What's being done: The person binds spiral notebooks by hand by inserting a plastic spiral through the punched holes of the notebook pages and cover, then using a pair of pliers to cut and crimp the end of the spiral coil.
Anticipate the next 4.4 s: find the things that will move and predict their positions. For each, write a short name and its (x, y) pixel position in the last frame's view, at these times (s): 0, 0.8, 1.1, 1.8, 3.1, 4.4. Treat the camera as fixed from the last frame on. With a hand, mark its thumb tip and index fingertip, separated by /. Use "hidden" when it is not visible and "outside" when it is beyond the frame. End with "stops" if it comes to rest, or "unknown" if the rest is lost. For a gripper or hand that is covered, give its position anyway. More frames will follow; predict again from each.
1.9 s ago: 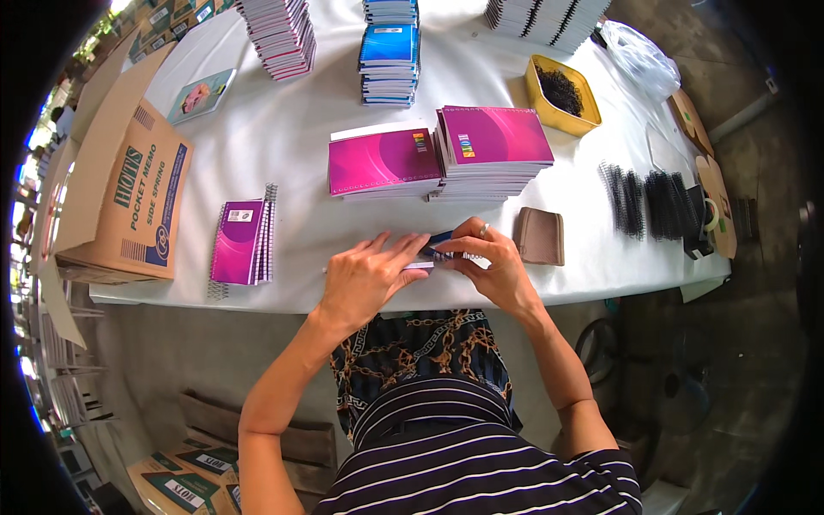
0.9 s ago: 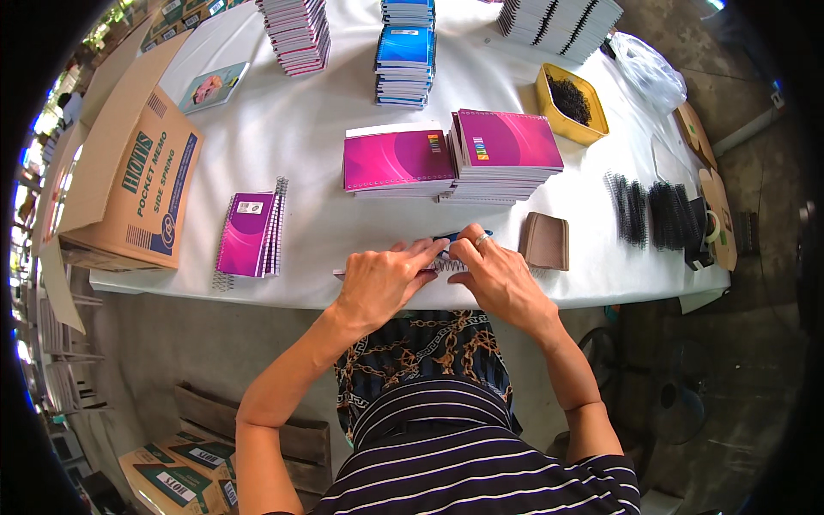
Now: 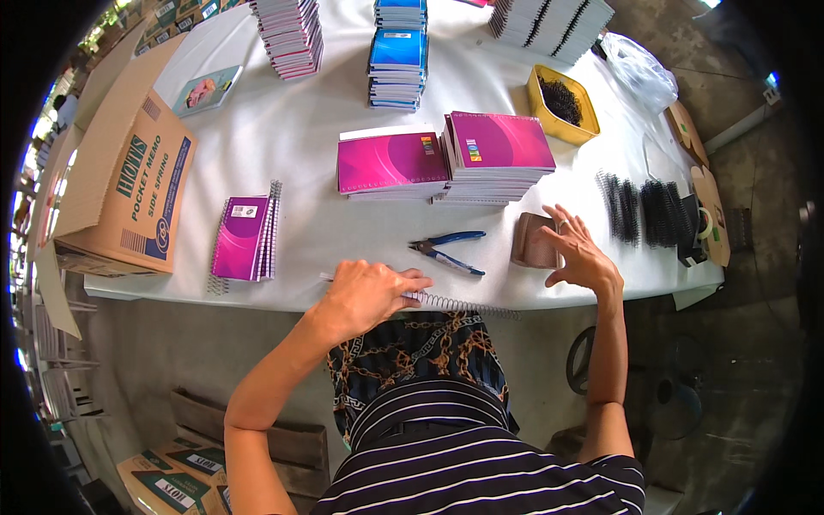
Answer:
magenta notebook: (373, 290) (378, 271) (375, 271) (376, 262) (359, 255) (296, 259)
blue-handled pliers: (445, 250) (445, 250) (445, 250) (445, 250) (445, 250) (432, 262)
brown folded pad: (536, 241) (422, 256) (416, 254) (412, 241) (539, 250) (539, 250)
black spiral coil: (461, 305) (442, 272) (439, 268) (411, 261) (365, 250) (305, 261)
left hand: (415, 305)/(430, 279) (389, 281)/(388, 236) (388, 280)/(386, 237) (381, 272)/(346, 195) (357, 279)/(344, 238) (302, 290)/(278, 247)
right hand: (548, 278)/(539, 237) (467, 266)/(432, 253) (444, 263)/(420, 251) (436, 255)/(410, 245) (486, 266)/(494, 233) (432, 276)/(425, 258)

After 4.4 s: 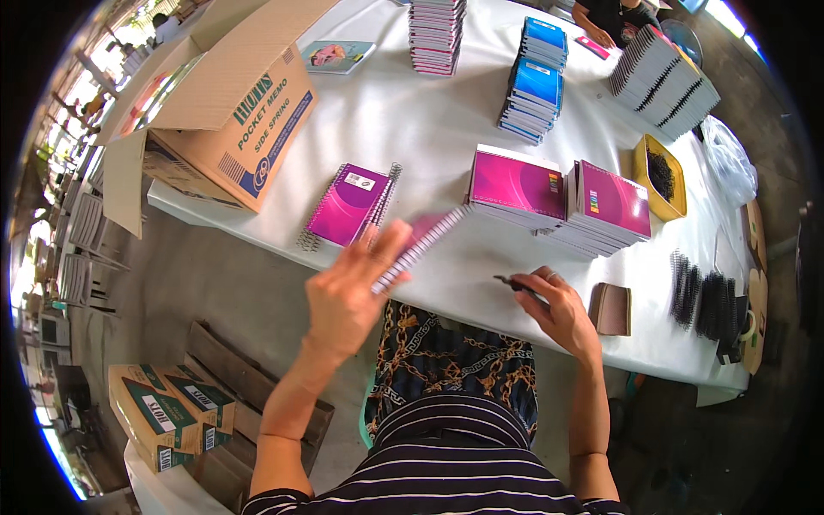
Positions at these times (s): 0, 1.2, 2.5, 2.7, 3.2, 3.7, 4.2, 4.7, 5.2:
magenta notebook: (417, 245) (352, 202) stops
magenta notebook: (518, 184) (520, 267) (475, 284) (480, 282) (477, 279) (475, 278) (473, 280) (473, 282) (467, 284)
black spiral coil: (420, 248) (327, 198) stops
black spiral coil: hidden hidden (667, 266) (672, 276) (582, 301) (544, 299) (540, 300) (538, 297) (534, 317)
left hand: (409, 275)/(402, 227) (507, 350)/(520, 276) (504, 301)/(521, 259) (508, 300)/(524, 257) (510, 300)/(525, 256) (510, 304)/(526, 260) (510, 302)/(522, 260) (511, 300)/(532, 270) (505, 311)/(524, 280)
right hand: (520, 301)/(519, 282) (529, 280)/(532, 284) (663, 256)/(666, 260) (674, 258)/(674, 259) (563, 299)/(563, 282) (535, 295)/(528, 287) (533, 306)/(532, 291) (529, 302)/(539, 288) (546, 316)/(549, 296)

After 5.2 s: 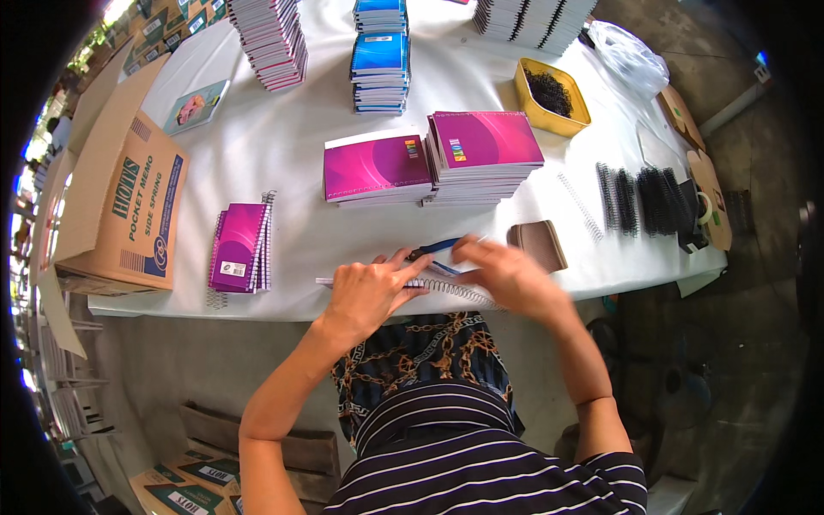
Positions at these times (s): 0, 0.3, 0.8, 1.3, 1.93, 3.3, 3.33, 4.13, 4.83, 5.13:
magenta notebook: (369, 282) (363, 287) (362, 284) (360, 282) (364, 275) (360, 281) (362, 280) (332, 260) (263, 313) (198, 242)
blue-handled pliers: (436, 255) (436, 255) (436, 255) (436, 255) (436, 255) (436, 255) (436, 255) (379, 308) (436, 250) (436, 250)
brown folded pad: (538, 245) (541, 237) (418, 265) (411, 263) (401, 251) (513, 231) (520, 229) stops
black spiral coil: (452, 290) (452, 286) (449, 280) (440, 286) (421, 275) (388, 274) (388, 274) (347, 255) (288, 306) (226, 243)
left hand: (419, 294)/(427, 256) (408, 297)/(418, 251) (391, 295)/(393, 234) (380, 292)/(380, 227) (377, 284)/(353, 208) (357, 291)/(369, 259) (358, 290)/(368, 259) (356, 277)/(333, 245) (245, 345)/(268, 267) (186, 221)/(200, 203)
right hand: (463, 284)/(459, 263) (553, 272)/(541, 234) (441, 271)/(430, 262) (437, 261)/(425, 261) (415, 253)/(414, 252) (524, 255)/(527, 230) (523, 255)/(526, 227) (378, 324)/(364, 289) (361, 290)/(342, 246) (253, 266)/(222, 256)

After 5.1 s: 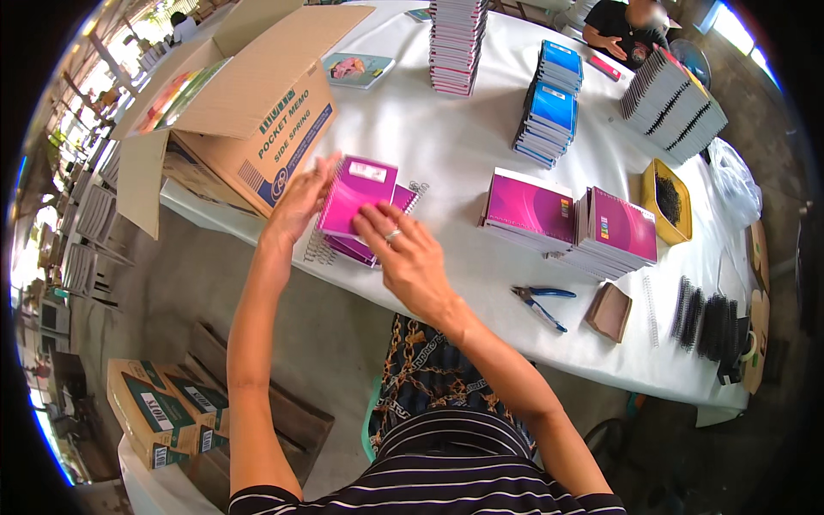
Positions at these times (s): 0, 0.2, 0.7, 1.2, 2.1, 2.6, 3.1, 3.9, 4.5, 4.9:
magenta notebook: (357, 197) (360, 217) stops
magenta notebook: (530, 207) (530, 207) (530, 207) (549, 232) (492, 306) (492, 305) (489, 305) (486, 304) (486, 310) (480, 315)
black spiral coil: (650, 310) (650, 310) (650, 310) (650, 310) (650, 310) (650, 298) (560, 320) (547, 322) (547, 324) (535, 345)
left hand: (334, 169)/(344, 160) (356, 208)/(352, 183) (347, 207)/(335, 179) (519, 332)/(516, 285) (496, 317)/(470, 230) (520, 324)/(539, 288) (515, 324)/(535, 287) (515, 324)/(536, 287) (520, 329)/(542, 298) (511, 341)/(532, 312)
right hand: (388, 243)/(366, 220) (415, 238)/(408, 216) (450, 226)/(449, 186) (537, 266)/(545, 245) (497, 318)/(505, 309) (654, 294)/(661, 288) (544, 324)/(546, 311) (540, 330)/(539, 317) (535, 332)/(547, 315) (565, 347)/(575, 323)

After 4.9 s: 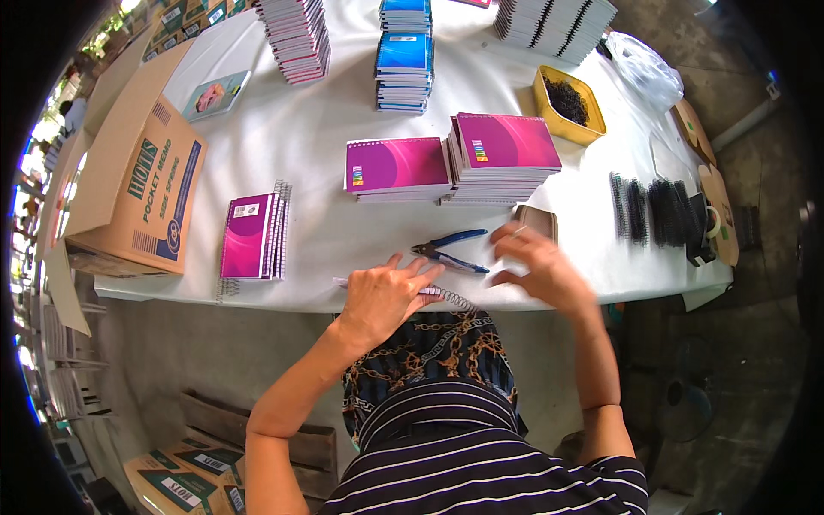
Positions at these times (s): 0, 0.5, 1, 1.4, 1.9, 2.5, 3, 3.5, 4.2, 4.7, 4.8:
magenta notebook: (386, 288) (376, 284) (386, 271) (389, 267) (386, 261) (390, 264) (391, 263) (380, 251) (364, 256) (247, 234) (248, 234)
blue-handled pliers: (448, 250) (448, 250) (448, 250) (448, 250) (448, 250) (448, 250) (448, 250) (451, 240) (404, 311) (462, 249) (462, 249)
brown folded pad: (536, 224) (444, 272) (445, 255) (424, 246) (422, 243) (400, 239) (506, 241) (533, 238) stops
black spiral coil: (455, 299) (455, 294) (449, 279) (444, 270) (420, 261) (396, 261) (396, 251) (392, 254) (381, 255) (227, 242) (227, 240)
left hand: (433, 302)/(443, 265) (408, 297)/(412, 247) (410, 286)/(404, 243) (396, 278)/(394, 226) (392, 271)/(368, 199) (389, 271)/(353, 197) (375, 267)/(380, 237) (389, 289)/(375, 247) (371, 288)/(362, 246) (280, 278)/(258, 227) (289, 280)/(263, 225)
right hand: (495, 289)/(496, 261) (477, 290)/(458, 273) (468, 267)/(447, 252) (450, 258)/(431, 244) (446, 247)/(423, 243) (417, 249)/(403, 241) (517, 268)/(511, 239) (449, 268)/(444, 236) (417, 315)/(400, 307) (427, 247)/(422, 216) (412, 220)/(406, 188)

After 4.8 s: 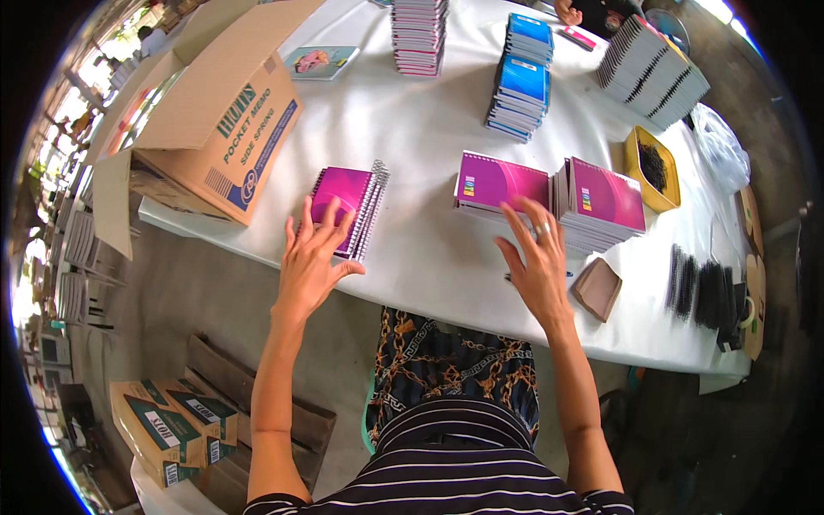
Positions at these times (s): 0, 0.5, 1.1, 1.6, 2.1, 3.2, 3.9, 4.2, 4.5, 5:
magenta notebook: (503, 184) (498, 195) (478, 255) (490, 293) (493, 297) (494, 292) (492, 289) (488, 287) (487, 288) (469, 300)
black spiral coil: hidden hidden hidden hidden hidden (648, 266) (546, 303) (537, 301) (537, 301) (531, 325)
left hand: (364, 266)/(354, 205) (432, 234)/(430, 216) (453, 237)/(467, 229) (479, 300)/(438, 225) (505, 310)/(523, 273) (509, 304)/(522, 263) (513, 305)/(528, 264) (516, 309)/(538, 271) (517, 312)/(537, 279) (497, 333)/(512, 303)
right hand: (502, 243)/(507, 212) (502, 220)/(498, 188) (484, 294)/(506, 244) (493, 305)/(507, 295) (656, 251)/(662, 248) (639, 270)/(638, 257) (542, 306)/(546, 293) (535, 313)/(546, 296) (535, 311)/(546, 294) (594, 322)/(597, 288)

